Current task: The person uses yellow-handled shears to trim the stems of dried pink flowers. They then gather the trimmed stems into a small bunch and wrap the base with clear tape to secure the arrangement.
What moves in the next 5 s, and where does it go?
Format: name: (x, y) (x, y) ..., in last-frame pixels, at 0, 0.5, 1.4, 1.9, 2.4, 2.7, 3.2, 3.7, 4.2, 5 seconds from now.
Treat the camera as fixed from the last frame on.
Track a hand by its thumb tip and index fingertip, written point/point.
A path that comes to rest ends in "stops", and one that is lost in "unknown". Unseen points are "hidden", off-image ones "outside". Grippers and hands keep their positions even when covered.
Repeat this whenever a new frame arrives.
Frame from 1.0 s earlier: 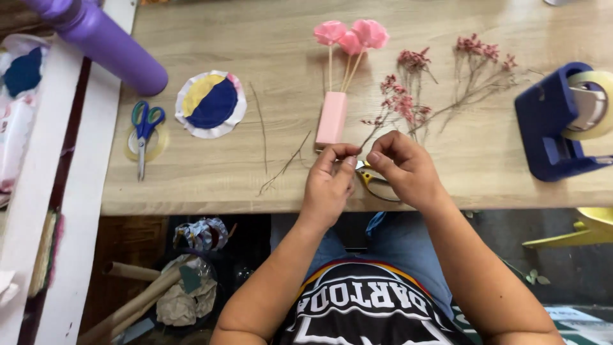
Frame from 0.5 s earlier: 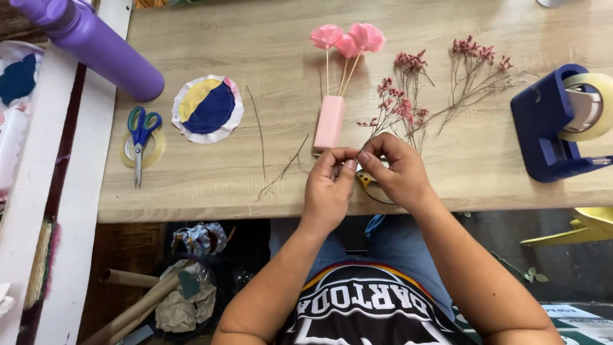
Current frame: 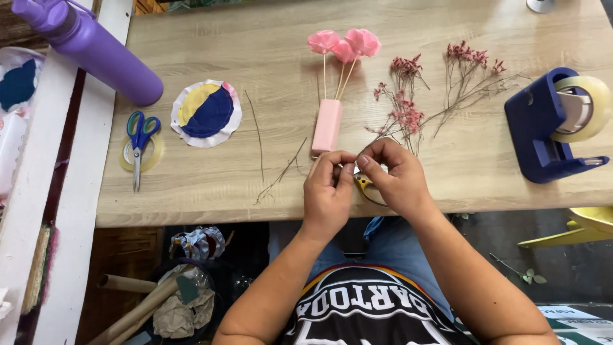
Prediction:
small bunch of dried pink flowers: (390, 129) (398, 133) (385, 137) (384, 134) (398, 148) (377, 142) (390, 137) (398, 165) (389, 151) (376, 151)
left hand: (348, 162)/(351, 158) (356, 171)/(359, 165) (359, 182)/(361, 178) (361, 182)/(361, 176) (364, 188)/(363, 180) (366, 189)/(367, 184) (363, 186)/(365, 180) (374, 191)/(377, 188) (362, 191)/(363, 189) (360, 201)/(362, 200)
right hand: (361, 157)/(362, 158) (363, 166)/(363, 159) (365, 174)/(369, 176) (363, 174)/(372, 175) (365, 177)/(371, 177) (364, 180)/(371, 177) (370, 178)/(375, 177) (370, 185)/(378, 183) (364, 188)/(370, 184) (356, 199)/(367, 191)

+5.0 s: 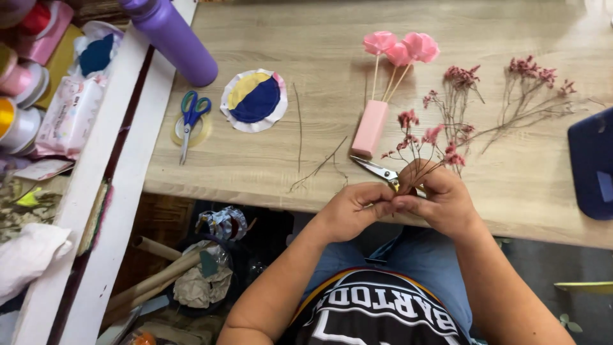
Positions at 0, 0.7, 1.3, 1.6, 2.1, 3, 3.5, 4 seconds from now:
small bunch of dried pink flowers: (421, 158) (427, 182) (372, 162) (317, 166) (277, 68) (251, 110) stops
branched dried pink flower sprig: (525, 102) (525, 102) (525, 102) (525, 102) (525, 102) (525, 102) (525, 102) (564, 64)
left hand: (397, 206)/(399, 205) (369, 207)/(375, 208) (361, 208)/(361, 202) (313, 173)/(318, 171) (271, 98)/(268, 99) (246, 138)/(236, 131) (243, 136)/(232, 130) (240, 133)/(232, 124)
right hand: (393, 202)/(406, 196) (369, 207)/(372, 202) (354, 207)/(363, 201) (362, 194)/(362, 182) (408, 190)/(402, 188) (457, 177)/(465, 176) (482, 146)/(482, 154) (509, 144)/(511, 148)

